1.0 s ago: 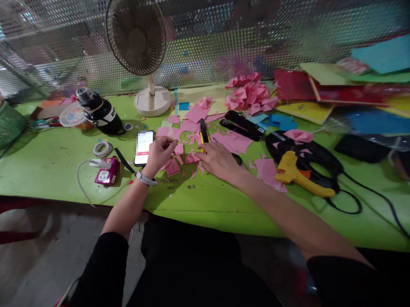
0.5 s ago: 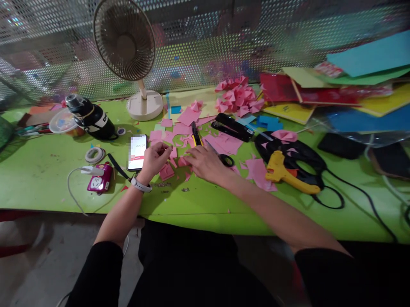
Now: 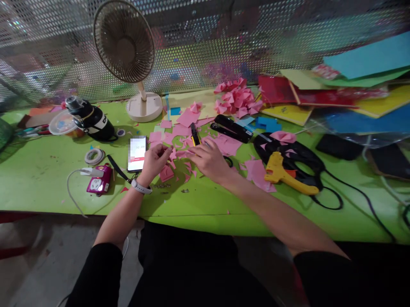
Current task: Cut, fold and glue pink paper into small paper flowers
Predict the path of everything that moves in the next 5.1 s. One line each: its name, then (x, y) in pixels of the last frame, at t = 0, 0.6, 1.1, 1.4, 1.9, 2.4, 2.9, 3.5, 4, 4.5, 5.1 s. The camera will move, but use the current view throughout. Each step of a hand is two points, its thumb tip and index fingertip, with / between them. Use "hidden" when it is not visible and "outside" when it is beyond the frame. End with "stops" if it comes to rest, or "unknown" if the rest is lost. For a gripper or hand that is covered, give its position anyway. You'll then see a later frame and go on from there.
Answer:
rounded pink paper cutout: (182, 153) (187, 159) (185, 158) (187, 162) (190, 166) stops
left hand: (174, 148)/(170, 155) (186, 160)/(183, 160) (181, 158)/(181, 153) (186, 163)/(185, 158) (178, 152)/(177, 151) (163, 150)/(166, 145) (169, 157)/(174, 156) (170, 151)/(172, 150) (180, 159)/(182, 155) (175, 153)/(178, 149) (166, 144)/(168, 141)
right hand: (192, 156)/(181, 157) (212, 164)/(203, 164) (229, 164)/(223, 162) (208, 176)/(205, 173) (205, 176)/(202, 176) (225, 154)/(223, 158) (225, 145)/(224, 147) (240, 138)/(239, 142) (221, 154)/(220, 158) (249, 135)/(249, 141) (231, 150)/(232, 152)

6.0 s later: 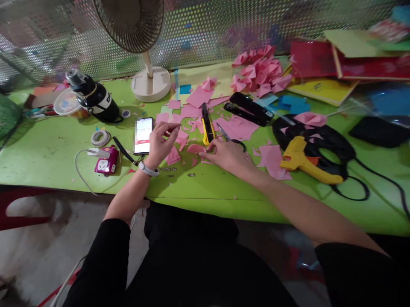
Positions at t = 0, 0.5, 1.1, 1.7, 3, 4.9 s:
rounded pink paper cutout: (195, 149) (195, 149) (195, 149) (198, 148) (169, 110) (165, 113)
left hand: (178, 129)/(180, 127) (190, 137)/(190, 135) (194, 145)/(196, 143) (193, 145)/(189, 145) (164, 118)/(162, 115) (161, 115)/(157, 114)
right hand: (197, 154)/(206, 153) (204, 149)/(209, 152) (215, 159)/(214, 162) (213, 154)/(212, 156) (232, 132)/(231, 134) unknown

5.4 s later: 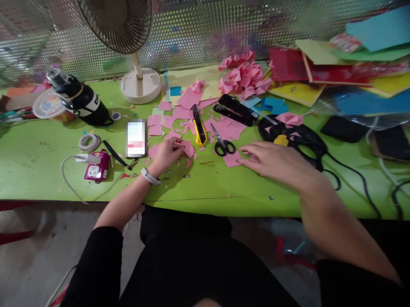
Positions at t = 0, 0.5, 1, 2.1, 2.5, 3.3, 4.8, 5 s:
pink paper square: (233, 159) (233, 159) (233, 159) (233, 159) (233, 159) (236, 161) (202, 150) (202, 149)
left hand: (186, 148)/(185, 146) (173, 142)/(167, 139) (171, 131)/(166, 132) (173, 140)/(183, 137) (202, 180)/(205, 182) (214, 162)/(222, 171) (196, 144)/(200, 145) (201, 153)/(204, 144)
right hand: (240, 159)/(237, 153) (243, 152)/(241, 144) (227, 145)/(222, 141) (225, 161)/(217, 153) (205, 185)/(188, 176) (235, 163)/(224, 163) (208, 156)/(203, 154) (209, 153)/(209, 152)

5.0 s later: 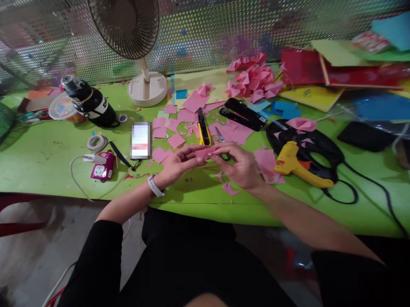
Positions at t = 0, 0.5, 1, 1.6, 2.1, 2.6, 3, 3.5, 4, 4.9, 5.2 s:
left hand: (203, 158)/(207, 148) (206, 161)/(208, 150) (205, 160)/(206, 149) (207, 162)/(204, 152) (206, 161)/(202, 152) (204, 159)/(200, 151) (204, 159)/(199, 151) (204, 160)/(199, 151) (204, 157)/(199, 150) (204, 161)/(200, 150) (204, 164)/(203, 151)
right hand: (211, 158)/(211, 157) (210, 157)/(212, 155) (212, 154)/(217, 151) (209, 157)/(213, 161) (206, 159)/(210, 163) (207, 158)/(208, 163) (206, 157)/(207, 162) (206, 158)/(209, 165) (206, 160)/(210, 165) (210, 161)/(209, 164) (210, 163)/(212, 165)

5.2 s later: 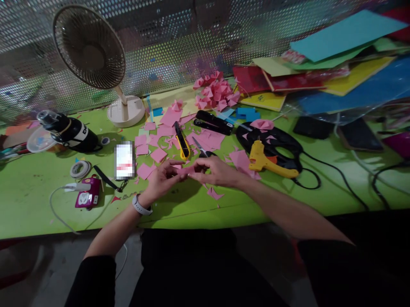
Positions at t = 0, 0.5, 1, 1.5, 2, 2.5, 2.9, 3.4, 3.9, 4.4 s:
pink paper square: (186, 171) (188, 163) (185, 167) (185, 174) (186, 171) (186, 170) (186, 170) (189, 175) (187, 179) (188, 179)
left hand: (185, 176)/(183, 164) (180, 169)/(177, 157) (180, 167)/(179, 169) (185, 174)/(182, 178) (187, 177)/(188, 177) (188, 180)/(190, 177) (188, 177)/(189, 179) (190, 179)/(190, 182) (190, 183)/(189, 185) (190, 182)/(190, 187)
right hand: (191, 175)/(193, 176) (191, 166)/(195, 171) (189, 173)/(190, 177) (194, 178)/(185, 179) (187, 174)/(188, 173) (187, 174)/(189, 173) (188, 175)/(188, 174) (188, 172)/(195, 176) (187, 177)/(197, 184) (189, 178)/(201, 186)

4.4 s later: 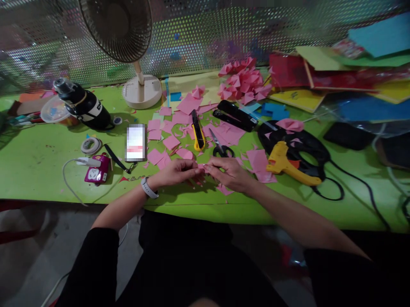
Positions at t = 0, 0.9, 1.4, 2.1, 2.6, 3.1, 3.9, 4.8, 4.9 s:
black-handled scissors: (218, 147) (219, 147) (225, 142) (208, 153) (207, 153) (209, 157) (204, 168) (205, 165) (204, 164)
pink paper square: (202, 168) (194, 155) (192, 151) (200, 162) (201, 163) (197, 158) (187, 153) stops
left hand: (205, 172)/(201, 177) (195, 155)/(194, 157) (191, 152)/(191, 154) (200, 163)/(196, 163) (201, 163)/(197, 164) (197, 156)/(194, 161) (186, 150)/(185, 153) stops
right hand: (204, 167)/(214, 177) (217, 157)/(230, 156) (227, 155)/(233, 153) (205, 165)/(212, 142) (203, 169)/(208, 148) (203, 170)/(205, 153) (196, 178)/(197, 165) (199, 176)/(200, 163) (200, 175)/(200, 164)

